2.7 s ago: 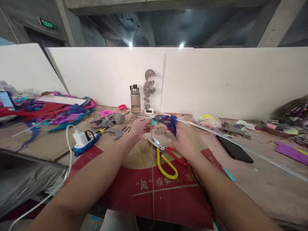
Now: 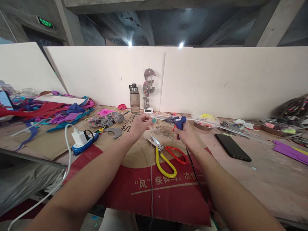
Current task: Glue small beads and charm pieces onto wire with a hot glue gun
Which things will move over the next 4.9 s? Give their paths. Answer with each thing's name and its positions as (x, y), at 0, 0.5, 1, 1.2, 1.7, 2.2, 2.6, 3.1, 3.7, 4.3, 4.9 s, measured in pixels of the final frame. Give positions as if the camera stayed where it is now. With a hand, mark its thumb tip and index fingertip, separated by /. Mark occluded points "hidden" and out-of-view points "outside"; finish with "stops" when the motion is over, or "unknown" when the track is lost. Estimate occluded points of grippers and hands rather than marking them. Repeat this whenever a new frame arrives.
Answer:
blue hot glue gun: (179, 122) (182, 127) (187, 134) stops
small teal charm piece: (154, 121) (157, 125) (162, 127) (163, 127) (162, 128) (162, 128) (163, 128) (163, 129) stops
long grey cord: (152, 168) (154, 170) (156, 173) (159, 174) (160, 174) (161, 174) stops
left hand: (153, 120)/(152, 121) (155, 126)/(158, 126) (160, 128)/(161, 126) (162, 127)/(162, 128) (162, 126)/(161, 128) (163, 126)/(161, 128) (163, 127)/(161, 128) (164, 128)/(162, 129) (165, 128)/(164, 129) (162, 129)/(161, 129) (165, 128)/(163, 129)
right hand: (174, 128)/(175, 128) (169, 126)/(171, 128) (164, 128)/(164, 129) stops

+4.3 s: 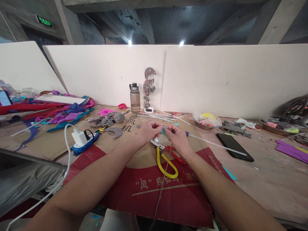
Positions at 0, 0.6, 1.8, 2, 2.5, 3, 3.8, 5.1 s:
small teal charm piece: (163, 130) (164, 131) (140, 115) (138, 115) (132, 113) (137, 115) (141, 118) (144, 119)
long grey cord: (165, 175) (165, 175) (170, 167) (170, 167) (170, 166) (162, 168) (152, 168) (152, 169)
left hand: (163, 129)/(162, 129) (166, 128)/(164, 129) (140, 113)/(138, 115) (138, 113)/(136, 114) (131, 112)/(130, 113) (137, 114)/(135, 115) (142, 116)/(139, 118) (144, 117)/(141, 119)
right hand: (165, 128)/(165, 131) (166, 128)/(166, 131) (161, 134)/(162, 137) (160, 136)/(160, 139) (159, 139)/(157, 141) (152, 152)/(151, 155) (162, 132)/(163, 135) (161, 136)/(159, 136)

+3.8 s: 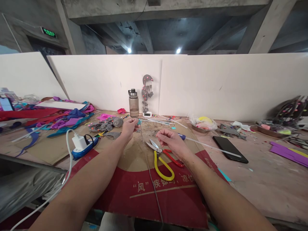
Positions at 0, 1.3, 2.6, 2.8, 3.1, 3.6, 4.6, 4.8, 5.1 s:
right hand: (158, 135)/(159, 138) (157, 140)/(156, 140) (161, 139)/(161, 139) (162, 140)/(161, 139) (162, 140)/(161, 140) (164, 141)/(162, 140) (161, 140)/(160, 141) stops

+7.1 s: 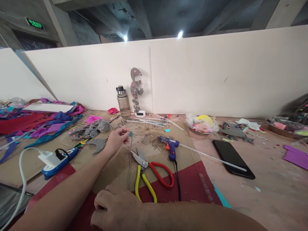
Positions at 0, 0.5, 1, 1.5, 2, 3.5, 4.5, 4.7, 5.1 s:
blue hot glue gun: (171, 146) (171, 146) (171, 146) (171, 146) (171, 146) (170, 139) (146, 134) stops
small teal charm piece: (131, 134) (132, 134) (131, 133) (133, 134) (135, 137) (128, 129) (131, 130) stops
long grey cord: (129, 168) (130, 167) (130, 167) (131, 153) (129, 189) (123, 186) (124, 184) stops
left hand: (132, 133)/(130, 134) (132, 133)/(131, 134) (132, 132)/(130, 133) (133, 132)/(132, 134) (133, 136)/(134, 135) (126, 126)/(127, 129) (129, 129)/(131, 129) stops
right hand: outside/(99, 221) (94, 227)/(101, 217) outside/(100, 221) (108, 191)/(103, 189) (134, 142)/(141, 135) (169, 144)/(170, 145) (145, 145)/(146, 137) stops

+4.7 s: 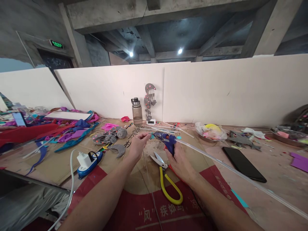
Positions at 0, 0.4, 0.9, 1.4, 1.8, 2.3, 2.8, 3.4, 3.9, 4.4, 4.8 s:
blue hot glue gun: (167, 139) (168, 140) (168, 140) (168, 140) (168, 140) (168, 140) (167, 140) (169, 140) (180, 143) (185, 151) (185, 151)
small teal charm piece: (152, 137) (152, 137) (153, 136) (153, 136) (153, 137) (153, 136) (153, 137) (152, 135) (156, 137) (158, 139) (159, 139)
long grey cord: (150, 183) (150, 184) (150, 184) (151, 184) (151, 184) (151, 184) (151, 184) (151, 185) (151, 187) (155, 188) (160, 189)
left hand: (151, 135)/(151, 135) (152, 135)/(151, 135) (151, 135)/(151, 135) (151, 135)/(151, 135) (151, 135)/(151, 135) (152, 135)/(151, 135) (152, 135)/(151, 135) (151, 134)/(150, 134) (155, 137)/(154, 137) (156, 139)/(157, 139) (159, 139)/(159, 140)
right hand: (167, 149)/(167, 144) (166, 149)/(166, 143) (166, 149)/(166, 142) (167, 148)/(166, 143) (166, 149)/(166, 142) (166, 149)/(166, 143) (166, 149)/(166, 143) (168, 149)/(167, 143) (177, 147)/(184, 149) (157, 141)/(162, 140) (161, 141)/(160, 142)

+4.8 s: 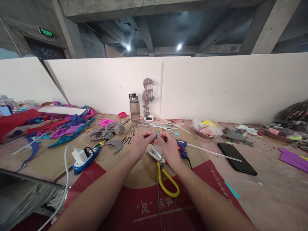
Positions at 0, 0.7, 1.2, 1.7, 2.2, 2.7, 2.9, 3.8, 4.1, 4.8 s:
long grey cord: (158, 183) (159, 185) (159, 187) (159, 187) (162, 188) stops

